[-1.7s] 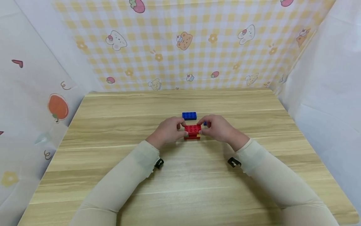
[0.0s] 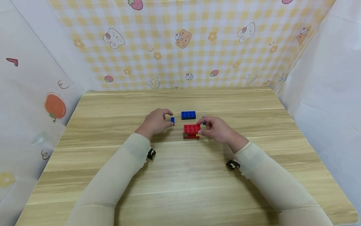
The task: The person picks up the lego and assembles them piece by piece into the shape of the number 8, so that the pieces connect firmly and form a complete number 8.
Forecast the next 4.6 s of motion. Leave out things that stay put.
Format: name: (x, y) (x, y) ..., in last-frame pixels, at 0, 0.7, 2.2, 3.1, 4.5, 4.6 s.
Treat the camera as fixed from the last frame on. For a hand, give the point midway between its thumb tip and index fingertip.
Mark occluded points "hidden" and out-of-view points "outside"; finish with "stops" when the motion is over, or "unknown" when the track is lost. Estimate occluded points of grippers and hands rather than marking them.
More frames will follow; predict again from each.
small blue lego brick: (173, 121) (173, 121) (173, 121) (175, 120) (182, 122) (182, 122)
left hand: (171, 120) (171, 121) (171, 121) (173, 121) (180, 123) (181, 123)

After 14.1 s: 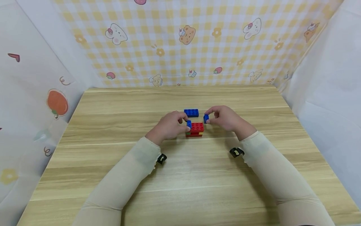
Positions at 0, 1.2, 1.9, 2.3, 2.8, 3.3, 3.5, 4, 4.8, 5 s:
left hand: (188, 127) (188, 127) (188, 127) (188, 127) (187, 127) (188, 127) (187, 127) (188, 126) (185, 114) (183, 111)
right hand: (204, 119) (204, 118) (201, 121) (201, 123) stops

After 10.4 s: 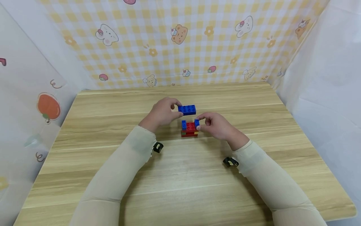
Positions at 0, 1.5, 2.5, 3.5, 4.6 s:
long blue lego brick: (187, 110) (190, 118) (190, 121) stops
left hand: (181, 111) (184, 120) (184, 122) stops

